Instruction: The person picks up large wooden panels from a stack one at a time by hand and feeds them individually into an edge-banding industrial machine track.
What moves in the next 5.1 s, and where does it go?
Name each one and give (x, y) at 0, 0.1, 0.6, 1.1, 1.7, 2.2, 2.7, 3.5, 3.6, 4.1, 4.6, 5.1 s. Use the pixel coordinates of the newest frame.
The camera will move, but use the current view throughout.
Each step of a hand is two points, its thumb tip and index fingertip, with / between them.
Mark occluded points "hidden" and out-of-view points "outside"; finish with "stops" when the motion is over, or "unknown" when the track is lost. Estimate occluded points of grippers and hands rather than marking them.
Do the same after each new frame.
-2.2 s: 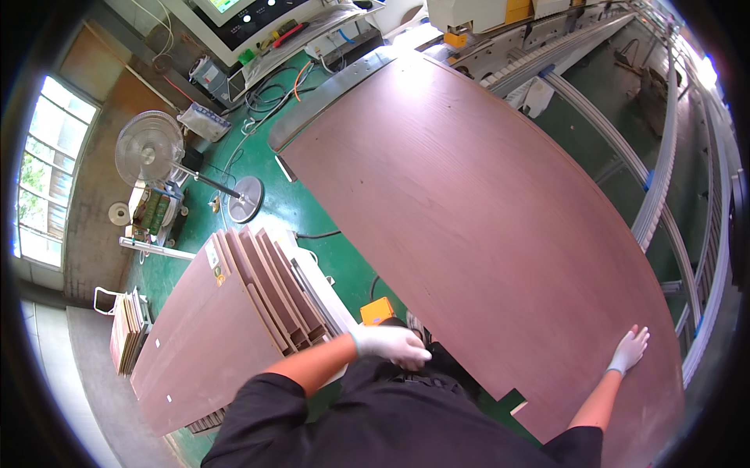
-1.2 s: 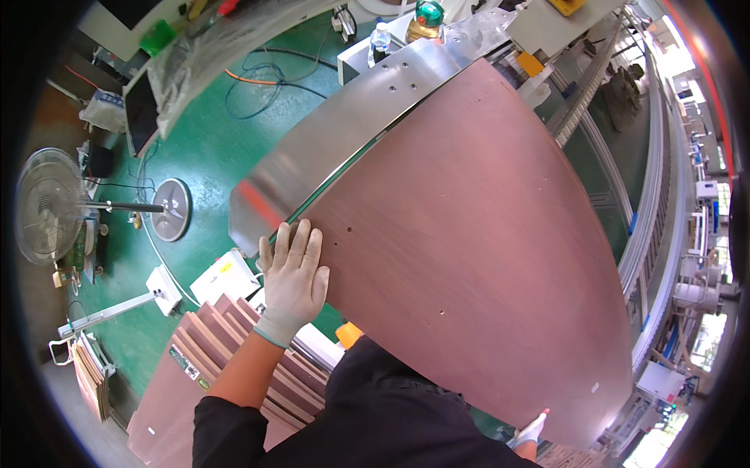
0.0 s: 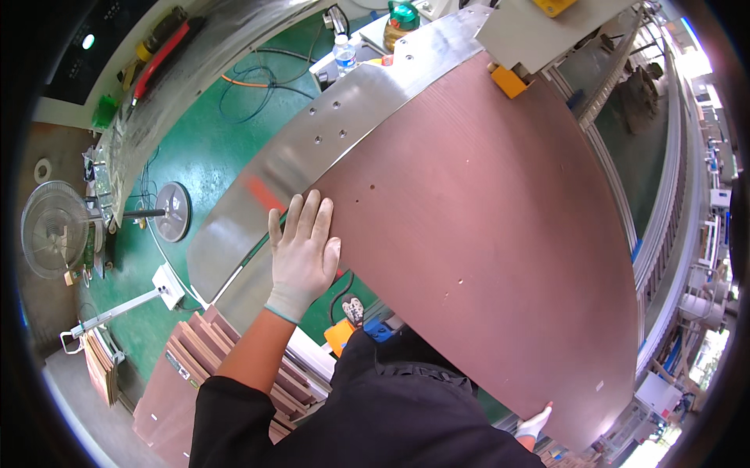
long reddish-brown wooden panel: (516, 263) (549, 265) (594, 252) (637, 308) (637, 308) (637, 308) (637, 308) hidden hidden hidden hidden hidden
long reddish-brown wooden panel: (176, 445) (176, 445) (176, 445) (176, 445) (176, 445) outside outside outside outside (234, 426) (249, 418) (244, 464)
left hand: (332, 242)/(324, 204) (335, 236)/(322, 197) (338, 229)/(320, 192) (339, 256)/(318, 233) (314, 434)/(323, 428) (280, 422)/(281, 409) (281, 424)/(287, 412) (375, 397)/(389, 383) (367, 402)/(375, 387) (351, 421)/(358, 406) (302, 453)/(309, 442) (266, 457)/(267, 447)
right hand: (552, 404)/(544, 395) (557, 395)/(551, 389) (590, 354)/(585, 347) (594, 310)/(582, 314) (480, 318)/(482, 325) (432, 367)/(435, 358) (439, 342)/(440, 338) (361, 360)/(363, 356) (360, 361)/(362, 356) (375, 330)/(375, 331) (409, 348)/(414, 337) (323, 386)/(311, 370)

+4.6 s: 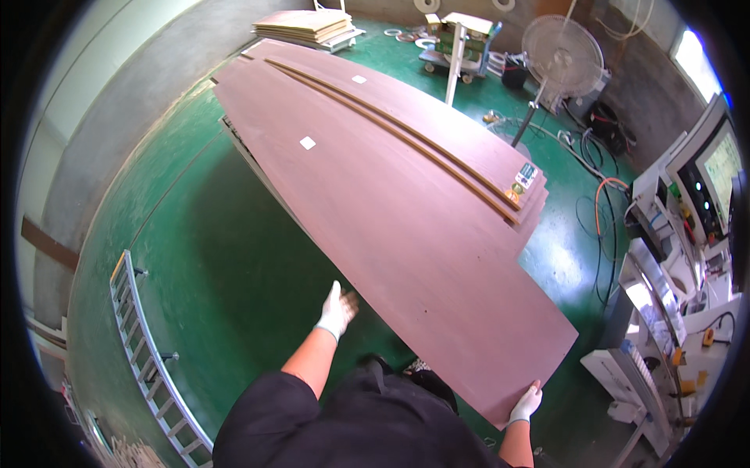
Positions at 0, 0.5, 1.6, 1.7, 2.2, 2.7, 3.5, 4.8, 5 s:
long reddish-brown wooden panel: (357, 211) (342, 185) (329, 159) (328, 154) (298, 123) (287, 131) (271, 164) (354, 378) (389, 434)
left hand: (336, 281)/(344, 290) (310, 221)/(323, 227) (286, 219)/(303, 229) (285, 221)/(301, 230) (292, 230)/(310, 237) (259, 170)/(275, 178) (247, 179)/(265, 183) (365, 272)/(378, 293) (406, 313)/(412, 332)
right hand: (536, 384)/(532, 386) (504, 320)/(531, 308) (466, 299)/(495, 293) (458, 281)/(487, 270) (389, 188)/(408, 192) (408, 201)/(423, 205) (367, 237)/(389, 254) outside outside

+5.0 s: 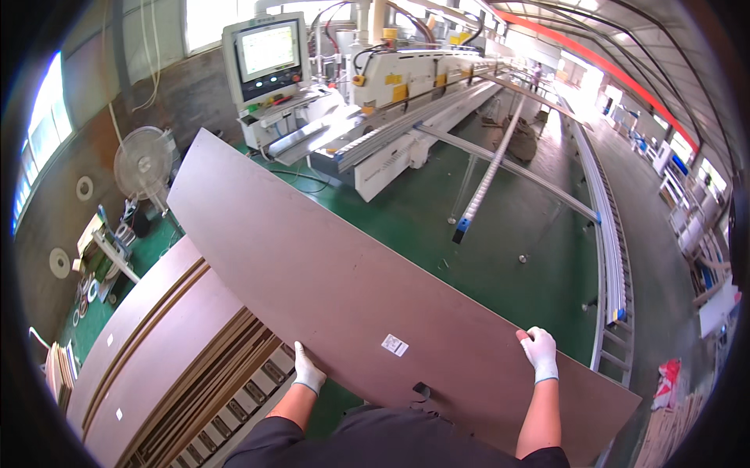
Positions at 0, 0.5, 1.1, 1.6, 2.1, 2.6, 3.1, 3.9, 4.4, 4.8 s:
long reddish-brown wooden panel: (381, 322) (467, 299) (495, 270) (478, 258) (469, 238) (432, 209) (418, 193) (404, 185) (407, 181) (401, 168)
left hand: (297, 342)/(318, 340) (365, 295)/(380, 297) (397, 275)/(408, 278) (426, 273)/(432, 276) (410, 251)/(412, 263) (352, 213)/(364, 215) (378, 200)/(385, 207) (328, 175)/(324, 191) (332, 168)/(325, 183) (321, 160)/(314, 166)
right hand: (519, 336)/(529, 341) (553, 299)/(559, 308) (557, 249)/(561, 259) (555, 253)/(562, 259) (553, 247)/(559, 242) (493, 201)/(496, 193) (443, 170)/(449, 178) (472, 177)/(477, 185) (475, 181)/(479, 187) (452, 199)/(457, 187)

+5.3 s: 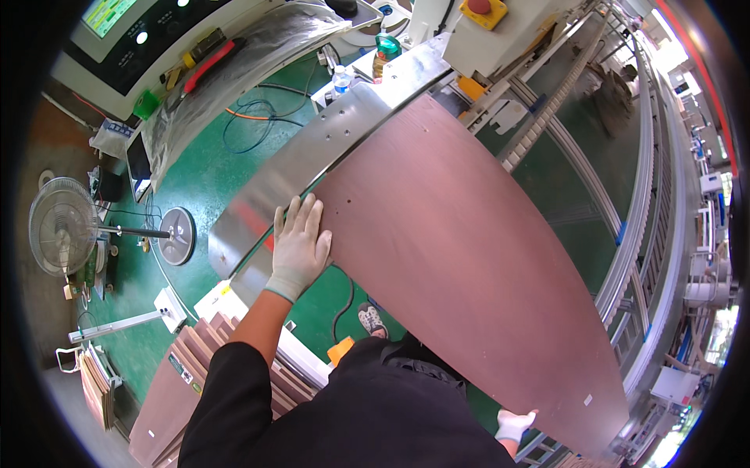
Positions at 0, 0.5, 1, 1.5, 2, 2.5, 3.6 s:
long reddish-brown wooden panel: (498, 292) (480, 242) (493, 225) (490, 219) (502, 246) (490, 264) (490, 268)
left hand: (323, 234)/(313, 203) (329, 234)/(323, 203) (347, 212)/(340, 180) (357, 207)/(351, 176) (360, 205)/(357, 182) (348, 238)/(346, 210) (343, 231)/(325, 195)

